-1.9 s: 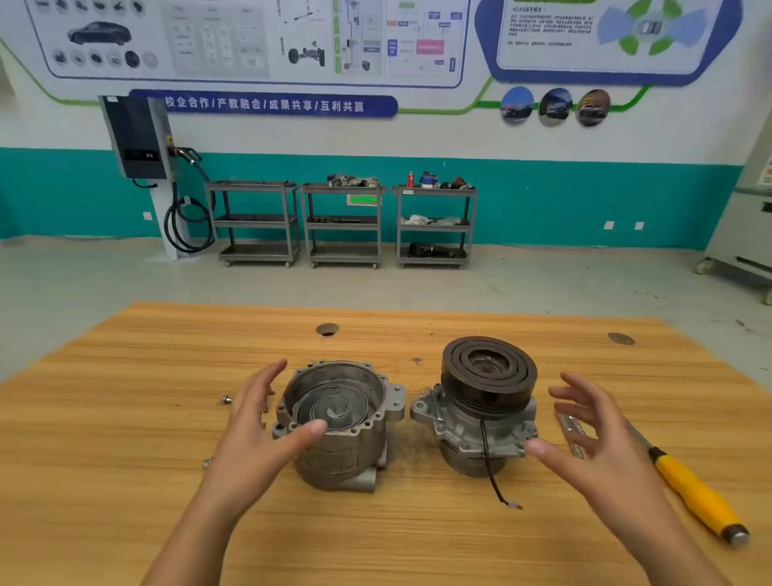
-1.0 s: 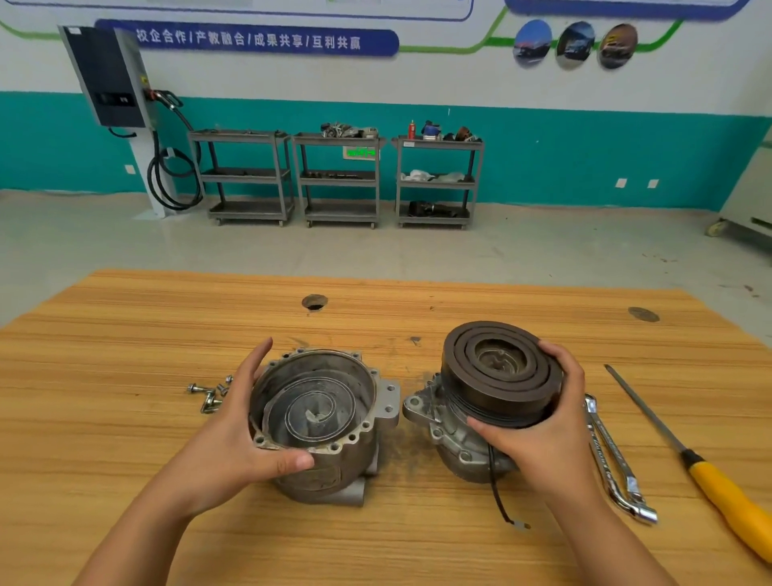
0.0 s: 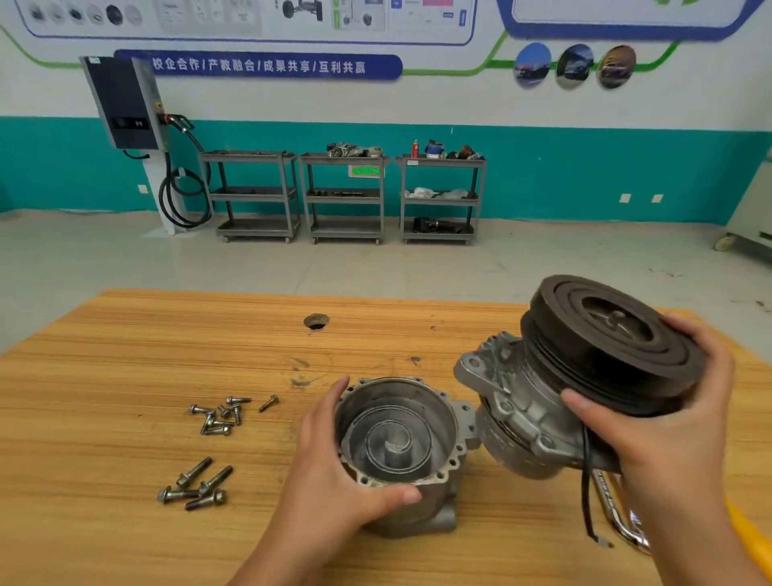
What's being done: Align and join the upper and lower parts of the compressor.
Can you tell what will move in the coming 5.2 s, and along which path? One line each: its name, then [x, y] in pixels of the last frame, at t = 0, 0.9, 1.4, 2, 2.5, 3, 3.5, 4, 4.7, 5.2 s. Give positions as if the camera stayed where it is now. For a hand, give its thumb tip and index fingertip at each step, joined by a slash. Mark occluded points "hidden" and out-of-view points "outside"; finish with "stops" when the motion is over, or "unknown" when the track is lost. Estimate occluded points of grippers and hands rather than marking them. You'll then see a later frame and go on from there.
upper compressor half with dark pulley: [579, 375] [444, 383] [437, 398] [437, 401] stops
lower compressor housing with scroll: [402, 453] [420, 506] [420, 506] [420, 506] [439, 524] [434, 517] [436, 516] stops
left hand: [432, 515]/[349, 367] [384, 407]/[381, 361] [389, 432]/[382, 388] [375, 414]/[381, 384] [427, 527]/[368, 380] [360, 418]/[375, 386] [372, 407]/[389, 388] [411, 485]/[375, 378] [430, 512]/[381, 394] [428, 509]/[380, 397]
right hand: [537, 418]/[653, 311] [415, 426]/[489, 305] [409, 450]/[479, 329] [419, 458]/[482, 329] [452, 536]/[482, 383] [450, 515]/[482, 374] [447, 514]/[491, 387] [461, 504]/[481, 378] [494, 406]/[483, 385] [498, 403]/[482, 385]

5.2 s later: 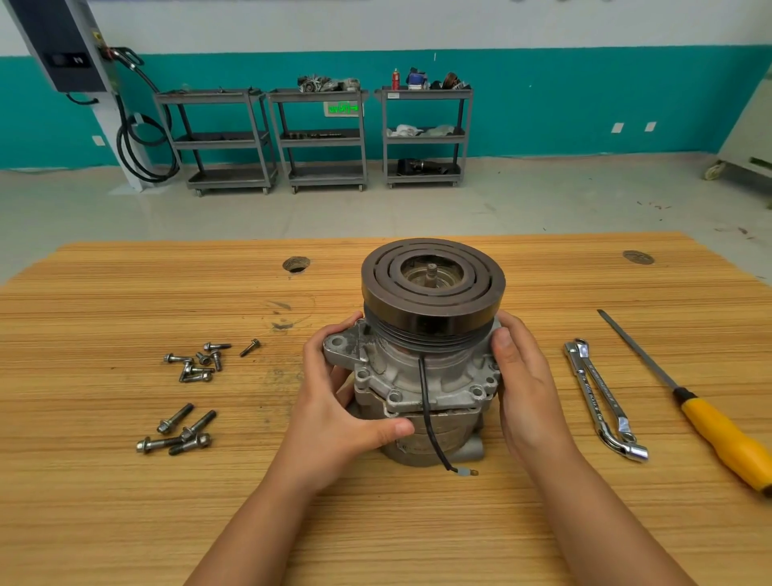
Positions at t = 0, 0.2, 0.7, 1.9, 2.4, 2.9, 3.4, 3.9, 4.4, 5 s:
upper compressor half with dark pulley: [428, 326] [430, 327] [430, 329] [426, 336] [425, 340] [425, 341] [425, 345] [425, 343] stops
left hand: [417, 433]/[361, 325] [419, 434]/[359, 323] [411, 435]/[352, 326] [345, 347]/[363, 320] [338, 344]/[359, 317] [338, 344]/[361, 318] [335, 346]/[359, 319] [338, 347]/[359, 322] [338, 344]/[362, 324] [329, 359]/[343, 336]
right hand: [488, 324]/[471, 307] [495, 329]/[473, 305] [501, 367]/[505, 333] [489, 330]/[466, 306] [489, 330]/[466, 300] [488, 334]/[466, 305] [494, 331]/[469, 309] [494, 329]/[465, 311] [495, 332]/[469, 312] [492, 314]/[464, 308]

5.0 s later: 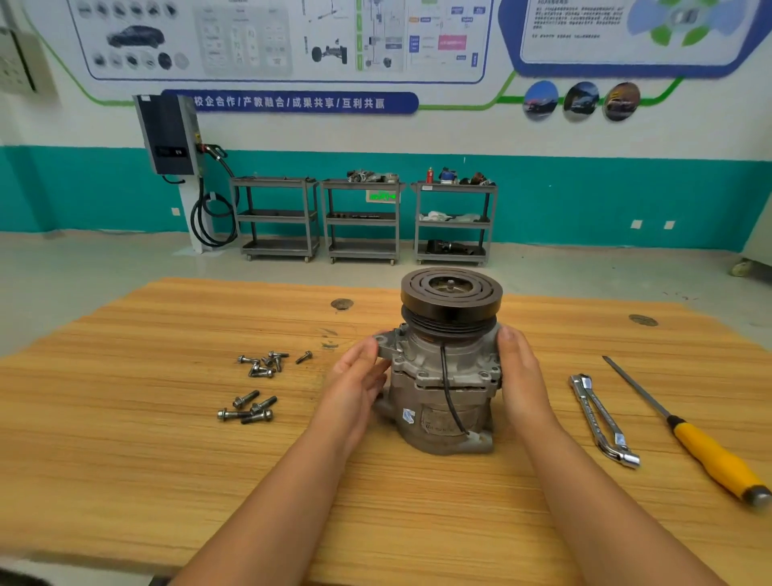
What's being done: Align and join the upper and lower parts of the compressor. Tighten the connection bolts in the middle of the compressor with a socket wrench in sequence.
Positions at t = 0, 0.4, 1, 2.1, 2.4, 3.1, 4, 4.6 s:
short steel bolt: hidden hidden hidden [393, 349] [409, 352] hidden [419, 363] [418, 364]
L-shaped chrome socket wrench: [592, 423] [592, 423] [592, 423] [592, 423] [592, 423] [592, 423] [584, 414] [567, 289]
left hand: [378, 345]/[386, 336] [272, 372]/[288, 364] [256, 363]/[266, 361] [404, 349]/[394, 343] [418, 359]/[415, 353] [417, 365]/[423, 357] [420, 375]/[421, 348] [423, 380]/[416, 342]
right hand: [501, 325]/[481, 326] [501, 334]/[489, 331] [502, 337]/[490, 336] [500, 339]/[488, 338] [500, 339]/[486, 339] [519, 355]/[500, 340] [573, 411]/[568, 396] [584, 277]/[563, 272]

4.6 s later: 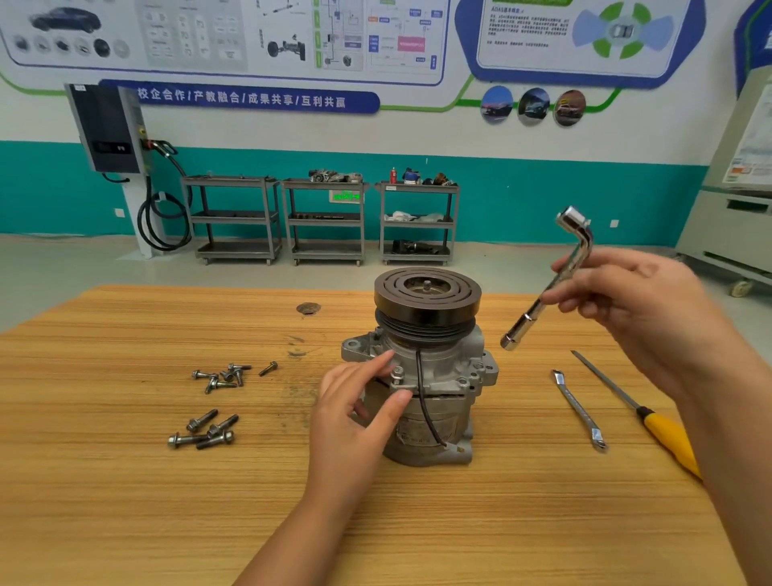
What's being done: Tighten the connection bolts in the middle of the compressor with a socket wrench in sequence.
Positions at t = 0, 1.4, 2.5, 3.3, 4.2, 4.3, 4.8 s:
L-shaped chrome socket wrench: [551, 288] [407, 297] [401, 300] [401, 304] [403, 300] stops
left hand: [403, 390]/[395, 349] [397, 347]/[404, 336] [390, 343]/[413, 347] [392, 347]/[410, 350] [395, 348]/[412, 352] [392, 347]/[413, 354] [403, 359]/[404, 351]
right hand: [567, 274]/[546, 270] [390, 262]/[399, 262] [382, 295]/[400, 293] [400, 288]/[388, 285] [400, 290]/[388, 285] [397, 291]/[389, 286] [390, 292]/[394, 289]

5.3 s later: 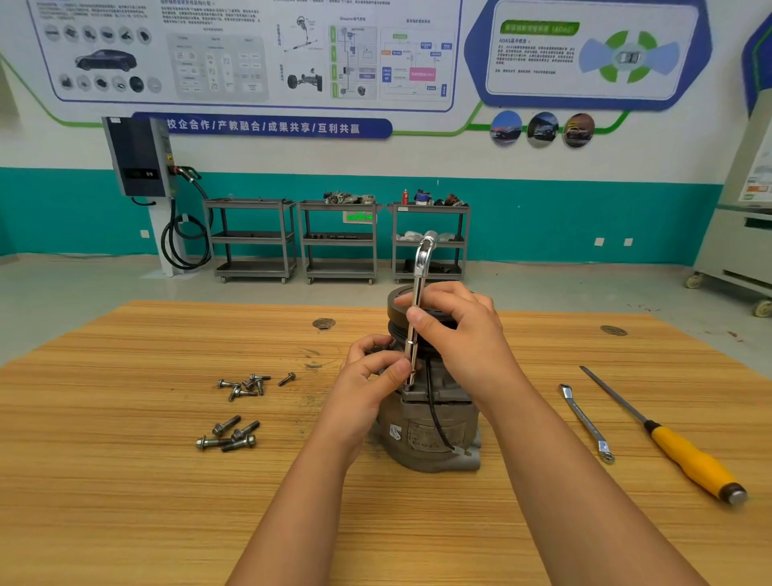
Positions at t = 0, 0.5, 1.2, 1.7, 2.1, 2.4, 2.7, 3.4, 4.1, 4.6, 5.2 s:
left hand: [407, 360]/[418, 357] [408, 359]/[413, 353] [404, 358]/[419, 362] [411, 361]/[418, 359] [406, 361]/[419, 363] [407, 356]/[419, 363] [417, 365]/[419, 368] [404, 357]/[424, 368] [403, 363]/[421, 365] [388, 350]/[406, 365] [406, 368]/[410, 380]
right hand: [406, 305]/[396, 294] [398, 305]/[405, 298] [405, 247]/[432, 249] [425, 221]/[392, 233] [425, 243]/[396, 251] [379, 243]/[389, 253] [376, 230]/[387, 235] [428, 234]/[419, 249] [387, 256]/[385, 263] [427, 234]/[392, 263] [370, 236]/[374, 262]

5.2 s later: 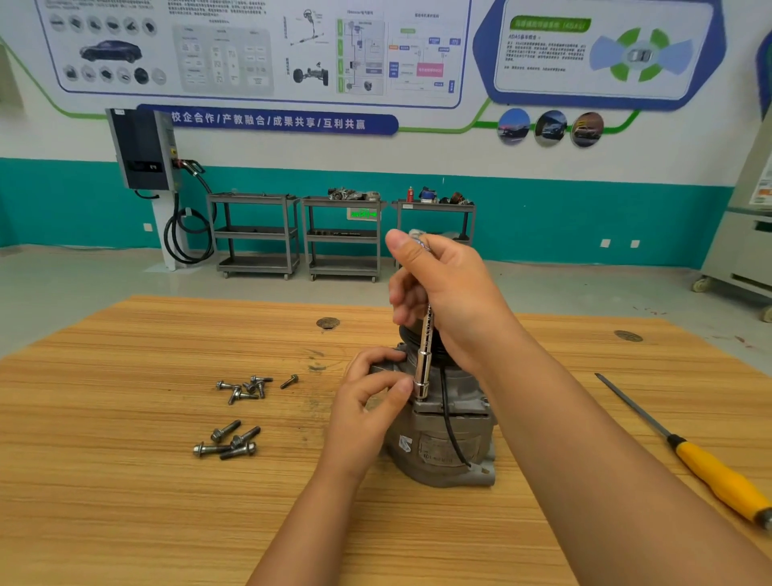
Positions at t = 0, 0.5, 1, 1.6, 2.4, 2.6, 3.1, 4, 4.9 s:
left hand: [419, 377]/[423, 389] [423, 382]/[430, 383] [421, 378]/[428, 382] [420, 373]/[429, 377] [438, 375]/[434, 386] [431, 375]/[439, 376] [442, 377]/[433, 377] [424, 371]/[432, 373] [419, 300]/[421, 288]
right hand: [385, 234]/[389, 262] [406, 232]/[379, 235] [445, 234]/[421, 239] [426, 238]/[453, 255] [452, 225]/[409, 242] [432, 249]/[402, 255] [385, 239]/[411, 259] [408, 232]/[387, 242] [416, 238]/[433, 247]

